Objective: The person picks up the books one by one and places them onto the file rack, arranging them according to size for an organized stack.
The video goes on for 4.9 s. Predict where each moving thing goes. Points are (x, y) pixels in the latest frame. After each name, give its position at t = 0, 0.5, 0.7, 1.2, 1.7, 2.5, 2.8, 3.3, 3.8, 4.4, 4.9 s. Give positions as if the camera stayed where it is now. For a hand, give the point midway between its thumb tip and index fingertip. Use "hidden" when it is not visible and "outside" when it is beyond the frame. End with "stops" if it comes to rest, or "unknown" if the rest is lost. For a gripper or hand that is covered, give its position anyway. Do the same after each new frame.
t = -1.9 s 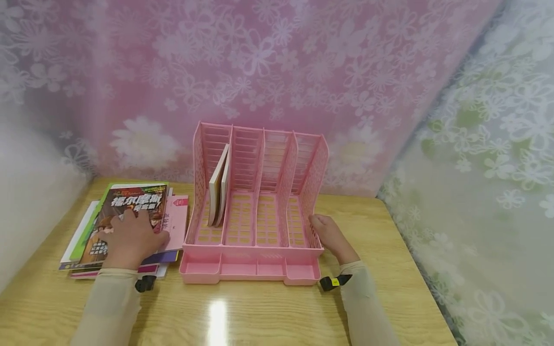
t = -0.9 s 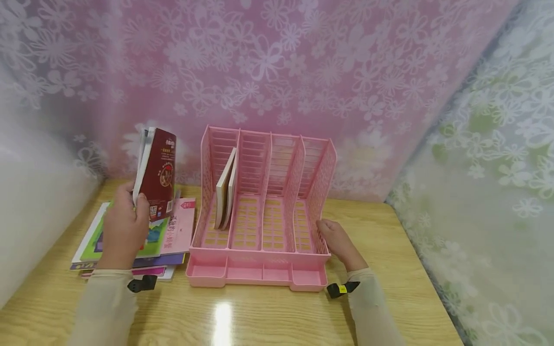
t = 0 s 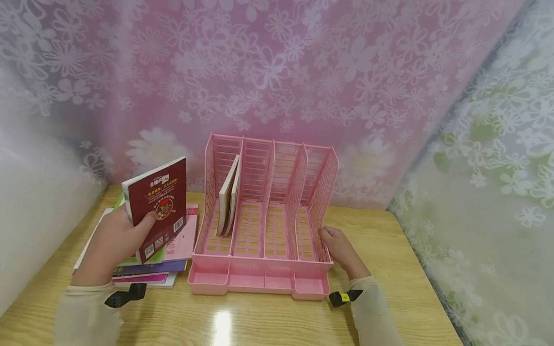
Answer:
dark red paperback book: (159, 207) (158, 211) (169, 211) (171, 211) (167, 209) (171, 207) (172, 207) (173, 207) stops
left hand: (162, 211) (169, 217) (178, 223) (174, 209) (169, 218) (174, 215) (175, 214) (176, 213) stops

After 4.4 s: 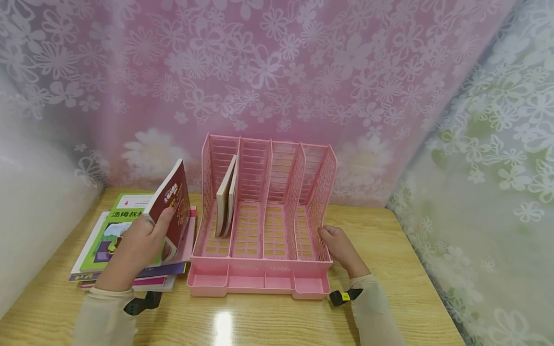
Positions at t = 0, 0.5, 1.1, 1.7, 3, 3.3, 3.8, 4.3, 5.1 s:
dark red paperback book: (172, 208) (174, 207) (172, 199) (171, 191) (208, 214) (209, 210) (220, 209) (218, 199) (224, 196)
left hand: (176, 214) (178, 216) (172, 213) (171, 210) (214, 218) (218, 220) (230, 221) (223, 218) (229, 206)

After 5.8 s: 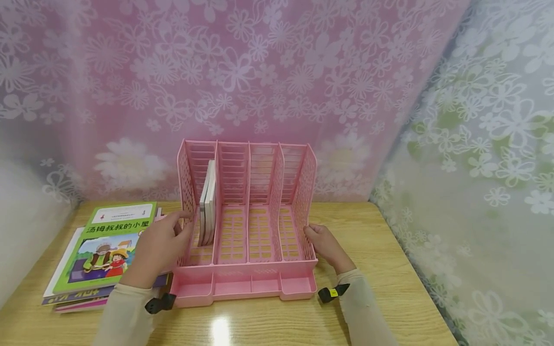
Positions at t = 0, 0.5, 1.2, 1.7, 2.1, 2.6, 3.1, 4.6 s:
left hand: (199, 219) (194, 234) (196, 235) (193, 232) (157, 232) (156, 242) (156, 242) (151, 239)

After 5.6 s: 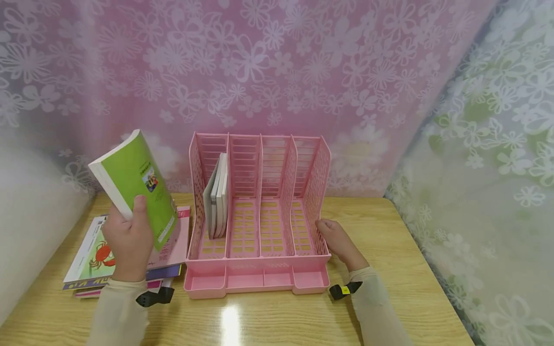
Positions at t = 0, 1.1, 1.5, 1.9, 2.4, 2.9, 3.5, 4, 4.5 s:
green paperback book: (141, 189) (162, 194) (156, 199) stops
left hand: (148, 192) (165, 204) (169, 207) (171, 204) (170, 202) (170, 202) (171, 203) (172, 203) (161, 205)

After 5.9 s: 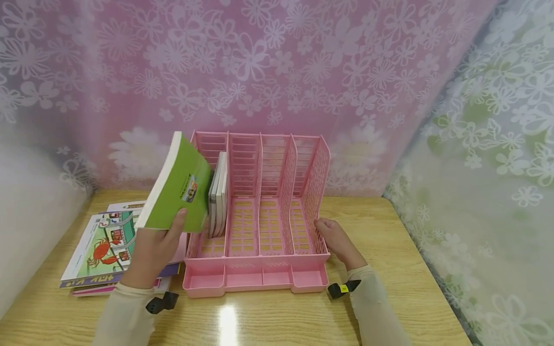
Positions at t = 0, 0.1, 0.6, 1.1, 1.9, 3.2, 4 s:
green paperback book: (180, 186) (188, 193) (202, 205) (205, 206) (205, 203) (207, 188) (211, 190)
left hand: (191, 200) (199, 203) (211, 226) (218, 228) (215, 217) (217, 189) (214, 203)

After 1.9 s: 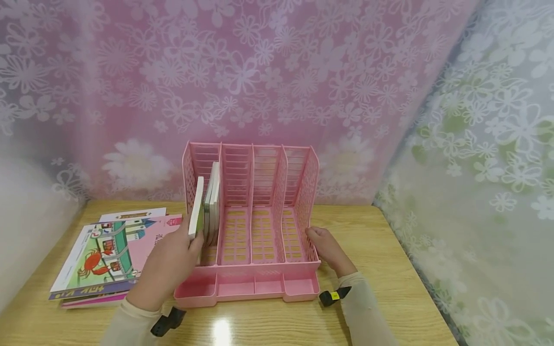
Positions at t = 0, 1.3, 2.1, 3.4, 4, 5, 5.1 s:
green paperback book: (197, 210) (200, 196) (204, 198) stops
left hand: (207, 224) (210, 197) (206, 211) (197, 232) (198, 232) (172, 251) (174, 251)

